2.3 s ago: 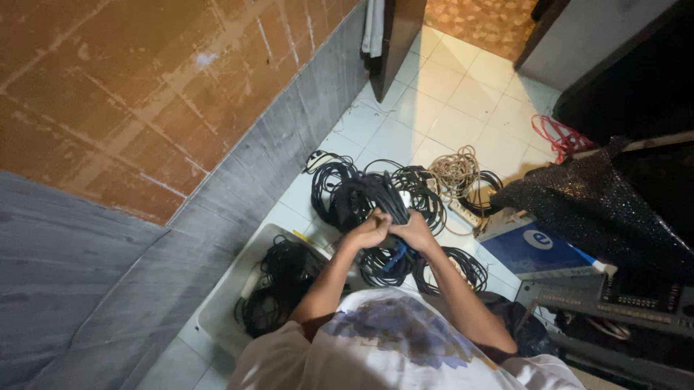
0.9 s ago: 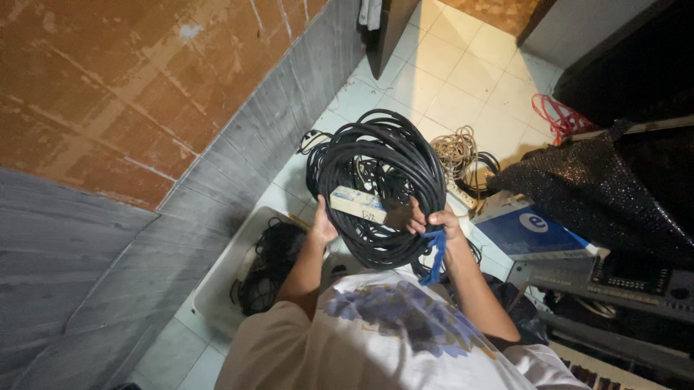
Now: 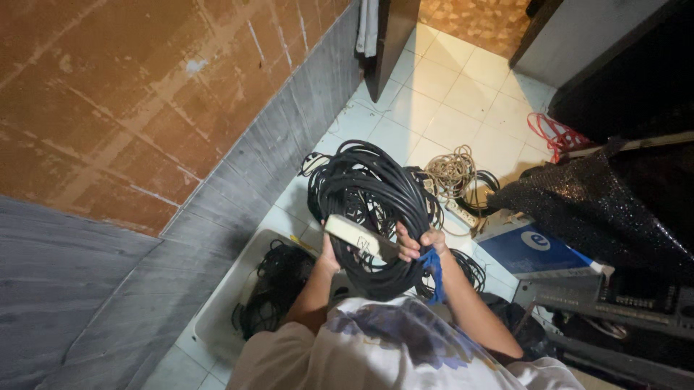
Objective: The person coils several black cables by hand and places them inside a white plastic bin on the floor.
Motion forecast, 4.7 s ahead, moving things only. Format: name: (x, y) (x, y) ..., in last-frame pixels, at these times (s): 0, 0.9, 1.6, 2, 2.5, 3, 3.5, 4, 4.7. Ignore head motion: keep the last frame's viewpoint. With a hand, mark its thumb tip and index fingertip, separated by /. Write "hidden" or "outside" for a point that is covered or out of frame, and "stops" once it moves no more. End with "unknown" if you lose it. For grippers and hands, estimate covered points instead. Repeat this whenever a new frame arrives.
large black cable coil with white power strip: (375, 222) (363, 228) (374, 220) (366, 223) (356, 229) (360, 243) (366, 295) (293, 357) (190, 372)
left hand: (320, 219)/(352, 223) (318, 218)/(352, 215) (318, 225)/(333, 218) (312, 233)/(314, 223) (304, 236)/(302, 224) (305, 253)/(304, 238) (312, 318)/(310, 303) outside outside
right hand: (427, 242)/(405, 233) (416, 253)/(392, 250) (436, 233)/(421, 229) (414, 234)/(410, 228) (404, 234)/(400, 237) (410, 246)/(406, 247) (415, 285)/(413, 286) (332, 327)/(332, 331) (221, 327)/(226, 329)

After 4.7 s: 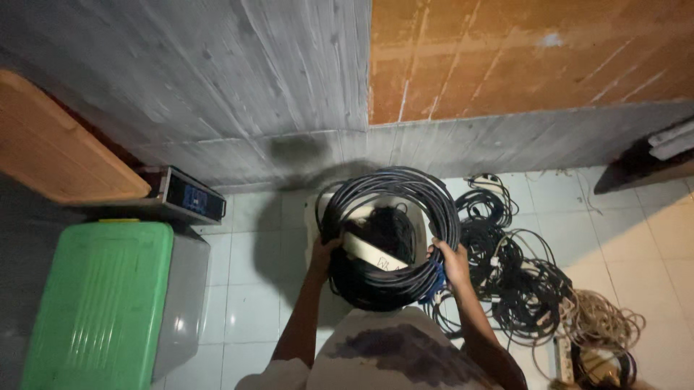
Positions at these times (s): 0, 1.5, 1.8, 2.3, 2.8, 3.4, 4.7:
large black cable coil with white power strip: (388, 238) (378, 278) (378, 285) (375, 285) (371, 270) (373, 265) (390, 266)
left hand: (340, 241)/(339, 229) (350, 274)/(348, 269) (354, 276)/(348, 270) (356, 275)/(342, 269) (351, 282)/(351, 288) (358, 263)/(361, 267) (385, 297)/(375, 289)
right hand: (437, 242)/(434, 246) (410, 267)/(413, 266) (410, 273)/(414, 271) (406, 277)/(414, 272) (378, 306)/(380, 301) (380, 293)/(382, 298) (387, 309)/(397, 290)

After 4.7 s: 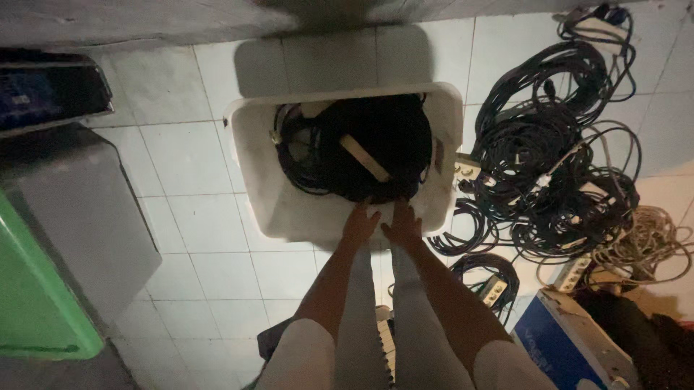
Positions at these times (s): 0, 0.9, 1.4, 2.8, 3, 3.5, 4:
left hand: (379, 212)/(366, 196) (429, 270)/(420, 228) outside outside outside outside outside
right hand: (382, 226)/(401, 197) (511, 278)/(567, 224) unknown

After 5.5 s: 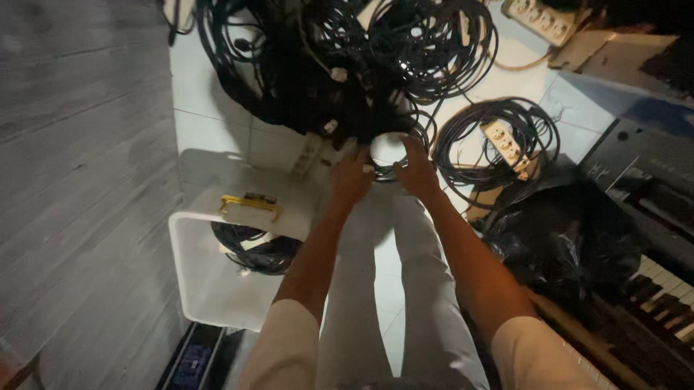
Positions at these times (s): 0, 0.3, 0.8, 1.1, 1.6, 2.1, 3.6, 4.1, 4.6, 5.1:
tangled black cable bundle: (367, 97) (367, 97) (367, 97) (360, 113) (372, 112) (362, 143) outside outside outside outside
left hand: (372, 171)/(366, 147) (376, 164)/(370, 143) (375, 159)/(368, 145) (374, 158)/(371, 144) (375, 187)/(371, 166) (360, 178)/(355, 152) (348, 205)/(323, 177) (357, 230)/(349, 230) (398, 299)/(381, 286) (358, 354)/(331, 356)
right hand: (397, 165)/(404, 138) (388, 157)/(392, 131) (374, 162)/(372, 135) (379, 165)/(380, 159) (370, 199)/(378, 201) (374, 270)/(374, 268) outside outside outside outside

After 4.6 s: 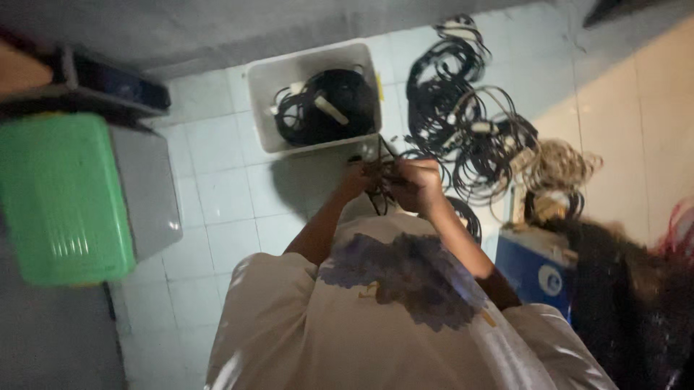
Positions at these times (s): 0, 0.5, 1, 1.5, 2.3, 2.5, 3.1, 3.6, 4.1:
tangled black cable bundle: (382, 177) (318, 156) (258, 137) (249, 112) (267, 110) (273, 103) (262, 103) (278, 105) (283, 109)
left hand: (380, 173)/(377, 166) (328, 165)/(319, 150) (271, 149)/(273, 158) (268, 122)/(271, 134) (286, 118)/(291, 123) (283, 116)/(290, 124) (262, 106)/(272, 125) (260, 104)/(269, 126) (271, 118)/(267, 122)
right hand: (389, 179)/(402, 180) (306, 147)/(324, 158) (236, 138)/(238, 132) (238, 109)/(215, 97) (261, 129)/(255, 125) (266, 135)/(248, 128) (277, 121)/(272, 101) (291, 126)/(295, 99) (294, 118)/(297, 123)

